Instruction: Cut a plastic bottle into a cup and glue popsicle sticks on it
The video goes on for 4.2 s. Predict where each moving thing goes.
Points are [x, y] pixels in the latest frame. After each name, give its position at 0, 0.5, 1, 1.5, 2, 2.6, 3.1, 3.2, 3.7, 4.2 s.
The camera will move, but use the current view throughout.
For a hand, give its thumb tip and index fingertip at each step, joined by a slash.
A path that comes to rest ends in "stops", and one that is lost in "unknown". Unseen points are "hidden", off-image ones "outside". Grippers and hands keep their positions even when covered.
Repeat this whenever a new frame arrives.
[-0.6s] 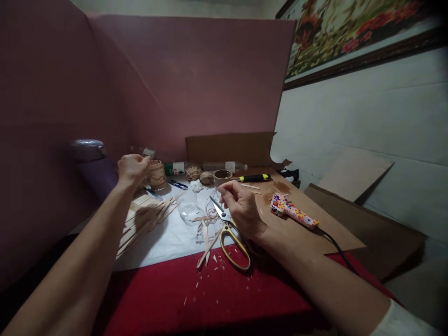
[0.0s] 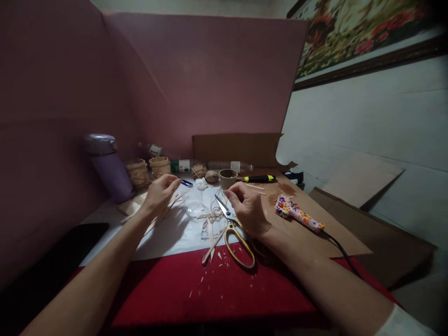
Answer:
left hand: [183, 179]/[180, 181] [202, 200]/[195, 185] [202, 200]/[195, 185] [202, 202]/[192, 180] stops
right hand: [226, 190]/[230, 199] [224, 194]/[225, 204] [223, 193]/[225, 203] [229, 185]/[229, 195] [235, 180]/[233, 191] [234, 184]/[233, 195] stops

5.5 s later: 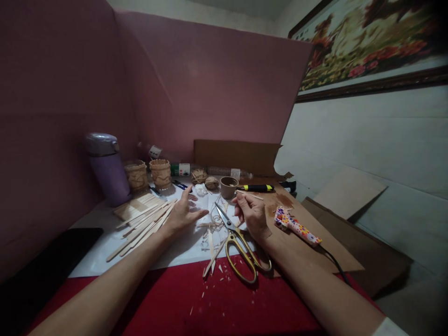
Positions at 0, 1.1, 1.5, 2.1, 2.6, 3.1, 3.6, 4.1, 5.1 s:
wooden popsicle stick: hidden hidden hidden [178, 204] [178, 201] [175, 189] [190, 191] [200, 201] [202, 207]
left hand: [207, 210]/[193, 185] [188, 188]/[182, 185] [183, 188]/[180, 187] [173, 205]/[172, 208] [179, 203]/[174, 209] [184, 192]/[179, 192] [195, 193]/[191, 192] [202, 199]/[202, 202] [201, 206]/[197, 189]
right hand: [237, 193]/[234, 204] [240, 191]/[240, 204] [237, 197]/[240, 205] [235, 199]/[237, 207] [234, 199]/[236, 208] [233, 201]/[236, 209] [229, 200]/[230, 208] [200, 190]/[202, 194] [205, 197]/[203, 197]

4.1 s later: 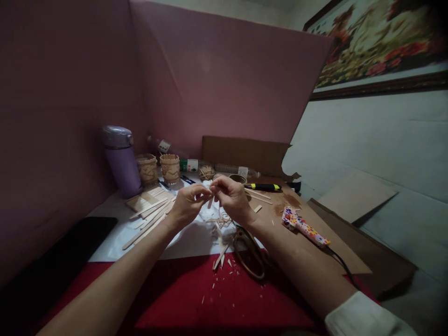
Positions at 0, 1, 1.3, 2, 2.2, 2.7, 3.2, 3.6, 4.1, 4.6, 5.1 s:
clear plastic bottle cup: [208, 208] [205, 205] [205, 204] [205, 201] [205, 200] [205, 201] [206, 200] [201, 194] [210, 201] [212, 205] [212, 207]
wooden popsicle stick: [211, 197] [213, 203] [212, 201] [213, 199] [213, 198] [212, 199] [212, 197] [206, 190] [204, 188] [207, 192] [209, 193]
left hand: [213, 195]/[212, 198] [211, 201]/[206, 185] unknown
right hand: [211, 187]/[213, 190] [216, 193]/[213, 193] [213, 192]/[211, 192] [213, 192]/[212, 190] [213, 192]/[212, 190] [213, 193]/[211, 190] [214, 194]/[210, 189] [220, 183]/[218, 181] [219, 193]/[214, 192] [216, 197]/[212, 195] [213, 204]/[215, 197]

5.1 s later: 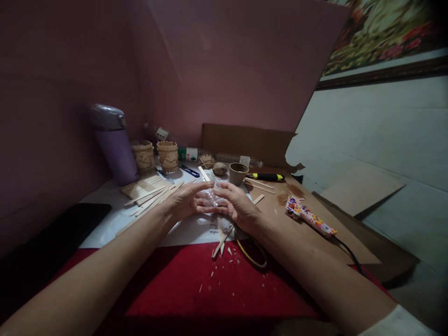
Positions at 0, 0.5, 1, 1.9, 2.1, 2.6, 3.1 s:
clear plastic bottle cup: [211, 194] [210, 194] [212, 187] [211, 185] [205, 181] [190, 171] [196, 173]
wooden popsicle stick: [207, 180] [207, 178] [209, 172] [223, 187] [236, 177] [202, 192] hidden
left hand: [216, 185]/[214, 186] [217, 183]/[215, 184] [220, 182]/[215, 180] [229, 195]/[217, 184] [216, 175]/[206, 175] [195, 156]/[191, 167] [199, 162]/[198, 168]
right hand: [211, 190]/[214, 184] [213, 186]/[213, 183] [213, 190]/[217, 177] [223, 176]/[224, 175] [235, 165]/[239, 173] [198, 179]/[205, 172] [243, 165]/[249, 173]

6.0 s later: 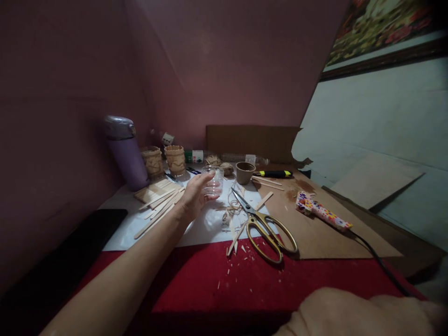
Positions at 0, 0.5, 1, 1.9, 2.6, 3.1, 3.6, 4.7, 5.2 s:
clear plastic bottle cup: [213, 182] [210, 182] [211, 181] [212, 177] [213, 177] [204, 173] [203, 175] [202, 185] [205, 189]
left hand: [216, 172]/[213, 177] [214, 169]/[212, 176] [213, 169]/[210, 175] [209, 166]/[213, 173] [211, 165]/[214, 172] [203, 160]/[205, 168] [204, 165]/[203, 170] [201, 171]/[202, 181] unknown

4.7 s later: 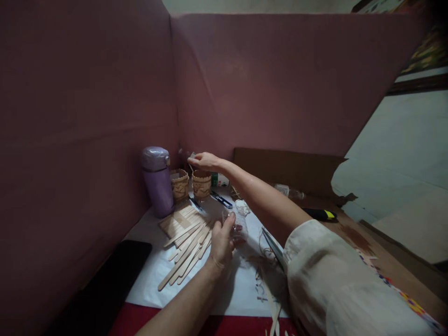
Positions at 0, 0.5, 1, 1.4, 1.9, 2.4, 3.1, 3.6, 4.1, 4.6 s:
clear plastic bottle cup: [235, 227] [237, 230] [239, 233] [232, 223] [235, 228] [259, 246] [248, 240] [252, 254] [242, 242] [236, 234]
dark pen: [196, 204] [196, 205] [194, 203] [238, 197] [270, 230] [262, 245] [252, 232] [267, 248] [286, 250] [306, 270]
right hand: [187, 160]/[193, 168] [197, 197]/[194, 196] [201, 210]/[196, 204] [250, 208]/[249, 212] [280, 258]/[271, 250] [266, 259]/[270, 277] [277, 243]/[268, 242] [277, 258]/[269, 251] [281, 263]/[279, 264] [288, 265]/[287, 265]

